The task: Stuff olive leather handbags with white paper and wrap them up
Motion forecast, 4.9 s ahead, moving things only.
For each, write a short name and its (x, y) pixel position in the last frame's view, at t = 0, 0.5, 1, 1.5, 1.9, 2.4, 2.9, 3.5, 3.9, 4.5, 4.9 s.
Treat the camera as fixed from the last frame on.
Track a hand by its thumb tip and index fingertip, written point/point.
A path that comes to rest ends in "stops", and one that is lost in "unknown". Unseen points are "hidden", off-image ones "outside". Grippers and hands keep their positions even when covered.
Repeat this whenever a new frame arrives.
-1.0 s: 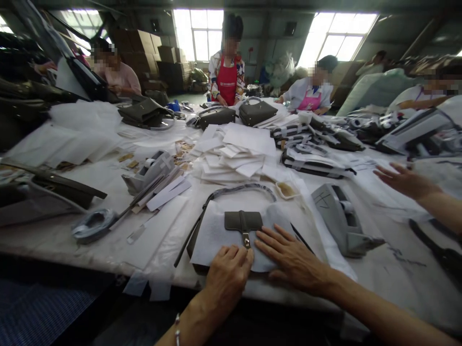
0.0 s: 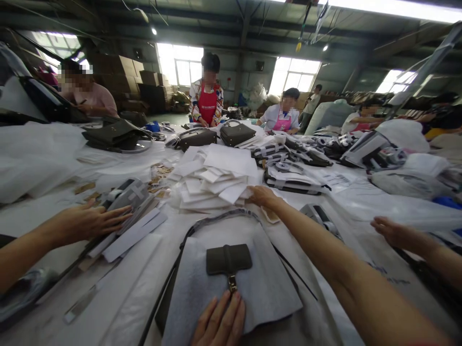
white rectangular foam pad: (235, 191) (221, 274) (215, 288) (220, 295) (228, 295) (231, 294) (231, 296) (227, 284) (225, 286) stops
right hand: (253, 196)/(248, 189) (277, 265)/(262, 259) (244, 304)/(230, 280) (248, 310)/(231, 288) (254, 307)/(236, 289) (246, 345)/(234, 292) (249, 319)/(235, 294) (247, 303)/(234, 284) (245, 298)/(236, 287) (270, 223)/(269, 210) (288, 208)/(288, 210)

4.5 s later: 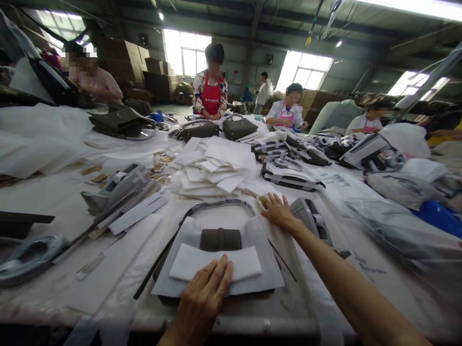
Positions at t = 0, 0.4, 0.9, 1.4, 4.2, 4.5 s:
right hand: (263, 213)/(263, 202) (280, 200)/(280, 202) (292, 234)/(293, 239) (295, 228)/(299, 232) (248, 285)/(252, 294) (256, 319)/(268, 328)

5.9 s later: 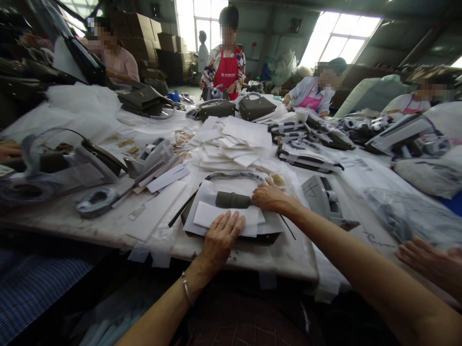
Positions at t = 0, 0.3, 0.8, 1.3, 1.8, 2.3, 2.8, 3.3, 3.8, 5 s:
translucent tape strip: (251, 217) (252, 221) (258, 230) (265, 207) (263, 216) (257, 218) (258, 226) (261, 237) (261, 234) (268, 211)
left hand: (235, 231)/(243, 218) (235, 232)/(248, 220) (239, 233)/(245, 223) (243, 237)/(251, 223) (247, 236)/(255, 219) (246, 236)/(255, 224) (246, 236)/(255, 223) (246, 238)/(260, 227) (248, 238)/(259, 224) (255, 235)/(263, 222)
right hand: (257, 202)/(255, 204) (265, 216)/(247, 213) (267, 238)/(247, 225) (277, 210)/(271, 216) (270, 228)/(261, 228) (246, 200)/(244, 202) (250, 200)/(253, 203) (282, 265)/(278, 261) (279, 275)/(266, 273) (275, 232)/(262, 228)

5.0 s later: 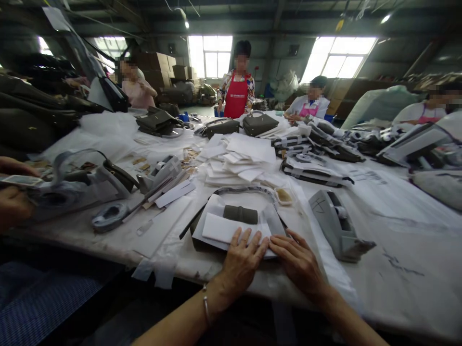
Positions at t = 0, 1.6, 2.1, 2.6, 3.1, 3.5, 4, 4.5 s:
white rectangular foam pad: (236, 232) (235, 226) (235, 226) (235, 226) (235, 226) (235, 226) (235, 226) (237, 221)
white foam tube: hidden hidden hidden hidden (231, 273) (230, 261) (226, 248) (222, 248)
translucent tape strip: (273, 229) hidden (273, 230) (273, 226) (273, 223) (273, 219) (271, 223) (274, 225)
left hand: (260, 255)/(268, 241) outside unknown

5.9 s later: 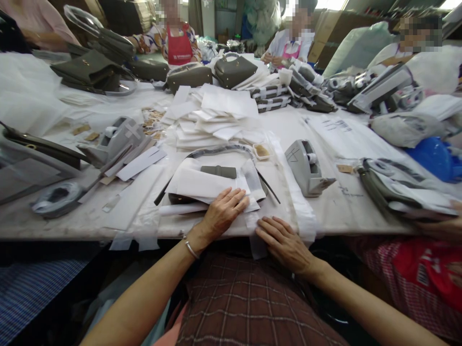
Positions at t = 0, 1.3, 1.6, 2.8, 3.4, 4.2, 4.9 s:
white rectangular foam pad: (211, 185) (209, 186) (211, 186) (208, 182) (210, 176) (209, 184) (209, 182)
left hand: (242, 208)/(248, 201) (242, 208)/(246, 201) (242, 209)/(246, 206) (244, 209)/(246, 202) (247, 204)/(246, 197) (252, 209)/(249, 196) (248, 206)/(248, 194)
right hand: (270, 242)/(256, 234) (248, 202)/(245, 205) (259, 215)/(251, 211) (245, 193)/(239, 197) (237, 188)/(241, 189) (241, 176)/(241, 170) (328, 166)/(330, 172)

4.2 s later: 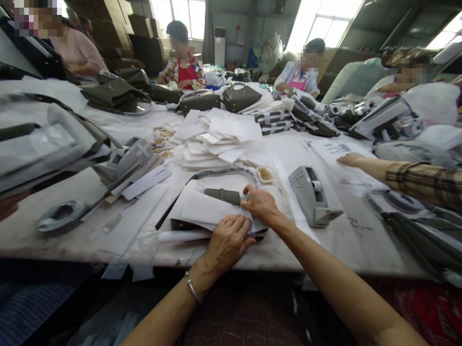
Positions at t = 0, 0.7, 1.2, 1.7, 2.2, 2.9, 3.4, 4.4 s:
left hand: (256, 239)/(252, 224) (251, 235)/(252, 222) (252, 234)/(252, 222) (253, 238)/(253, 224) (254, 237)/(252, 222) (255, 239)/(252, 223) (235, 231)/(236, 224) (208, 199)/(203, 199)
right hand: (245, 200)/(245, 193) (334, 196)/(337, 202) (344, 202)/(344, 206) (293, 223)/(296, 227) (245, 209)/(243, 205) (243, 197)/(238, 186) (226, 225)/(219, 207) (211, 239)/(200, 217)

